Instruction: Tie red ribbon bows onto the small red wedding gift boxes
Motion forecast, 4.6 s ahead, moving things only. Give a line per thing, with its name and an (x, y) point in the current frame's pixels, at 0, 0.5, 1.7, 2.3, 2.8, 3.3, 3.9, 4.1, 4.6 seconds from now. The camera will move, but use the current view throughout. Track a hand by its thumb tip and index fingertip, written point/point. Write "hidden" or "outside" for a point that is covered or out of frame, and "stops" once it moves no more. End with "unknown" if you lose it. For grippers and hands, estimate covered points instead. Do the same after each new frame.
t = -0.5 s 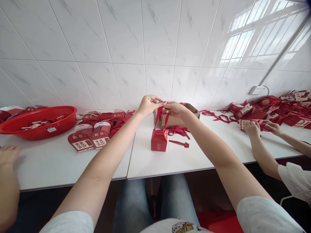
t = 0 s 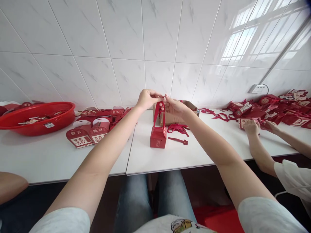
red satin ribbon: (161, 109) (161, 112) (160, 114) (159, 116) (159, 132) (159, 133) (158, 131) (158, 129) (159, 116)
left hand: (165, 99)/(163, 98) (165, 104)/(165, 87) (160, 100)/(161, 105) (158, 103)/(158, 105) unknown
right hand: (164, 95)/(161, 103) (163, 102)/(162, 103) (162, 110)/(161, 113) (168, 122)/(164, 126) (186, 162)/(180, 162) (187, 170)/(181, 171) (194, 123)/(190, 123) (171, 99)/(171, 100) (159, 95)/(160, 97)

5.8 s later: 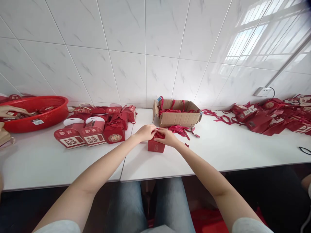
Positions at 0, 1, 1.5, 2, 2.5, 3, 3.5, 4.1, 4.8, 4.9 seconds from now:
red satin ribbon: (158, 135) (158, 135) (157, 135) (157, 136) (157, 136) (157, 137) (157, 138) (159, 136) (162, 136) (163, 140)
right hand: (155, 139)/(155, 135) (155, 139)/(156, 135) (160, 137)/(163, 140) (159, 138)/(160, 142) (158, 139)/(160, 141) (159, 138)/(163, 141) (161, 139)/(167, 141) (171, 134)/(169, 134) (165, 139)/(167, 142) (166, 140)/(167, 142)

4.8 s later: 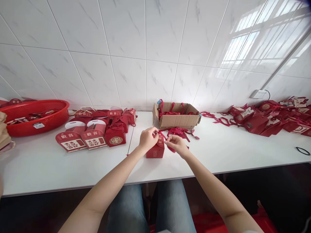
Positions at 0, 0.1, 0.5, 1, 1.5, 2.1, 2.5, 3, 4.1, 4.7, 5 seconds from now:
red satin ribbon: (163, 138) (164, 142) (160, 141) (157, 142) stops
left hand: (157, 135)/(159, 134) (157, 134)/(158, 134) (157, 135)/(158, 135) (156, 135)/(157, 135) (157, 133)/(156, 136) (160, 135)/(158, 136) (149, 140)/(145, 138) (146, 138)/(144, 140) (154, 140)/(153, 141) (155, 142)/(156, 140) (154, 141)/(156, 141)
right hand: (165, 141)/(168, 144) (167, 142)/(168, 144) (160, 139)/(159, 141) (164, 139)/(163, 140) (157, 139)/(158, 141) (157, 138)/(158, 140) (158, 139)/(160, 140) (160, 140)/(160, 141) (155, 140)/(157, 141) (155, 143)/(156, 142) (158, 142)/(156, 143)

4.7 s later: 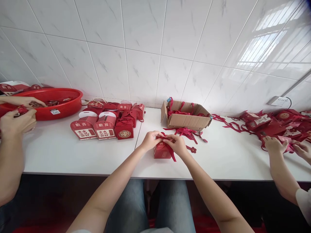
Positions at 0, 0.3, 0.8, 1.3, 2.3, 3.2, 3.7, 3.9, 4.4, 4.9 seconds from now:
right hand: (164, 140)/(164, 139) (166, 139)/(164, 140) (166, 138)/(165, 141) (164, 140)/(163, 142) (170, 139)/(168, 135) (168, 139)/(165, 134) (170, 143)/(161, 141) (171, 144)/(161, 143) (169, 143)/(165, 139) (169, 141)/(169, 142)

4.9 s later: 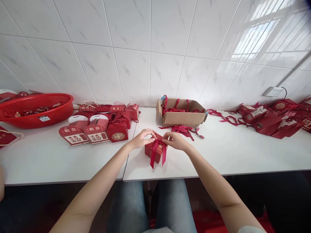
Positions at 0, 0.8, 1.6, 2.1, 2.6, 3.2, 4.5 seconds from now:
right hand: (163, 141)/(164, 143) (158, 139)/(163, 141) (159, 138)/(162, 138) (160, 136)/(161, 138) (157, 138)/(161, 136) (157, 138)/(162, 139) (156, 142)/(165, 141)

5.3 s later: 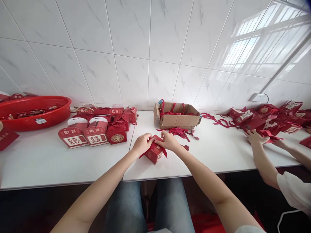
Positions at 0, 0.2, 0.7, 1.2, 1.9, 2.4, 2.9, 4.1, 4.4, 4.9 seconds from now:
small red gift box: (155, 151) (154, 153) (155, 153) (156, 153) (158, 152) (158, 151) (158, 150) (193, 157) (215, 134) (215, 134)
red satin ribbon: (155, 142) (154, 144) (155, 144) (157, 144) (160, 144) (162, 143) (159, 143) (196, 152) (217, 128) (217, 128)
left hand: (154, 138)/(152, 142) (153, 139)/(151, 143) (154, 136)/(151, 142) (155, 141)/(155, 139) (157, 145)/(157, 146) (158, 144)/(158, 144) unknown
right hand: (155, 142)/(162, 138) (155, 142)/(162, 139) (161, 134)/(164, 138) (160, 136)/(162, 138) (161, 140)/(162, 139) (164, 138)/(164, 137) (164, 162)/(163, 145) (192, 167)/(201, 150) (202, 152)/(210, 146) (182, 142)/(190, 136)

